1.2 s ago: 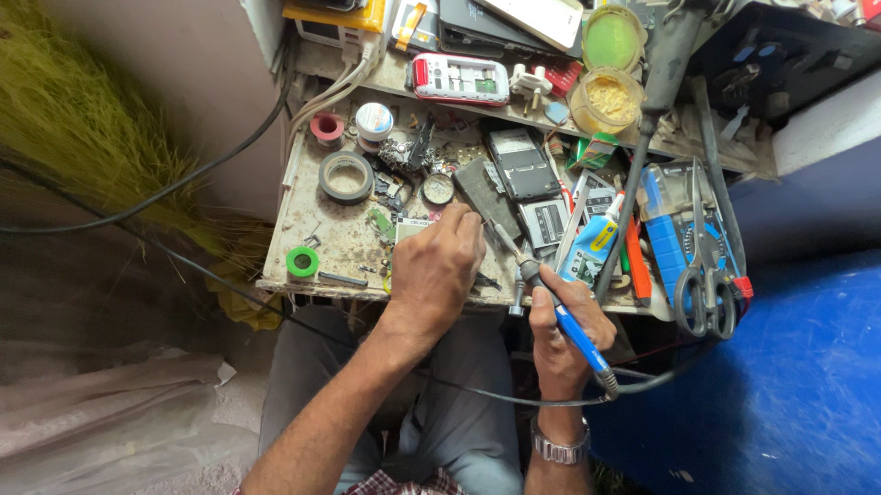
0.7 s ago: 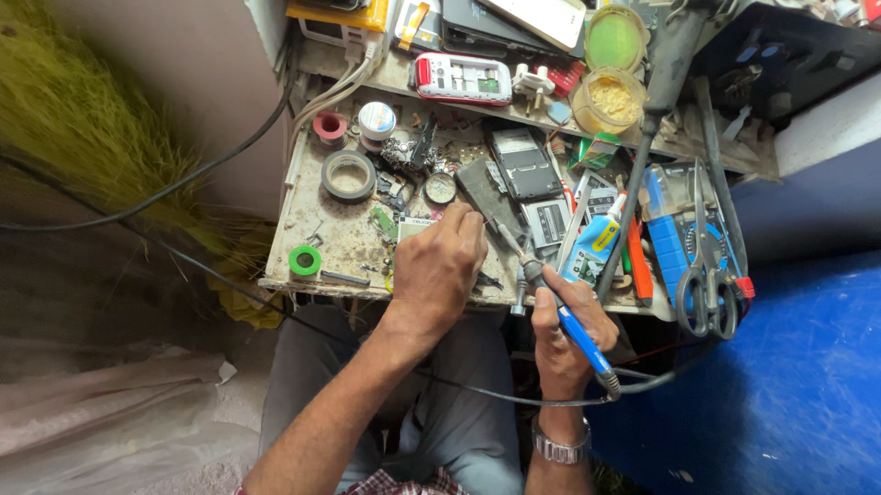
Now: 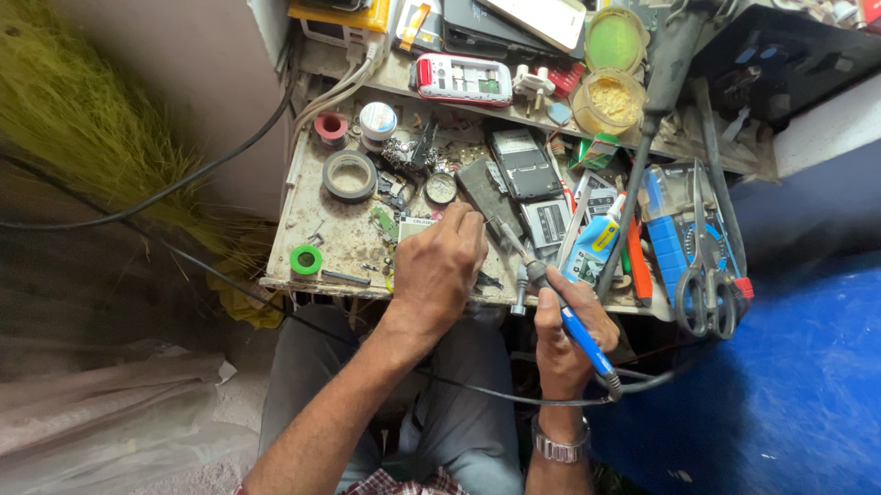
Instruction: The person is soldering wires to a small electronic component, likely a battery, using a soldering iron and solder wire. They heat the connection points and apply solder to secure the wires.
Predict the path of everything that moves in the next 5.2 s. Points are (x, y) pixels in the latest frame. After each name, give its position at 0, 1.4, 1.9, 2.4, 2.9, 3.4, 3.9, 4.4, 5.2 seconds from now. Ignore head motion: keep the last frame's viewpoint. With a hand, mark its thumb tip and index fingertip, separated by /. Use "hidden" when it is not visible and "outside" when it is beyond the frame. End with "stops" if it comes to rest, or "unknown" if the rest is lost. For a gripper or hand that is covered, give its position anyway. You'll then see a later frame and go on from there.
blue-handled soldering iron: (555, 302) (462, 248) (454, 243) (501, 241) (498, 263) (500, 273) (504, 289) (493, 294) (491, 297)
small flat square silver component: (417, 231) (417, 231) (421, 230) (462, 215) (457, 244) (451, 261) (452, 263) stops
left hand: (480, 230)/(471, 227) (353, 279)/(342, 265) (369, 265)/(367, 248) (377, 269)/(379, 248) (404, 273)/(391, 232) (421, 276)/(428, 227) (442, 283)/(443, 237) (433, 285)/(408, 230) (436, 282)/(411, 232)
right hand: (547, 288)/(554, 270) (404, 260)/(452, 221) (396, 252)/(454, 210) (453, 238)/(496, 210) (439, 271)/(482, 241) (449, 276)/(482, 256) (460, 274)/(491, 267) (455, 275)/(484, 278) (456, 277)/(482, 282)

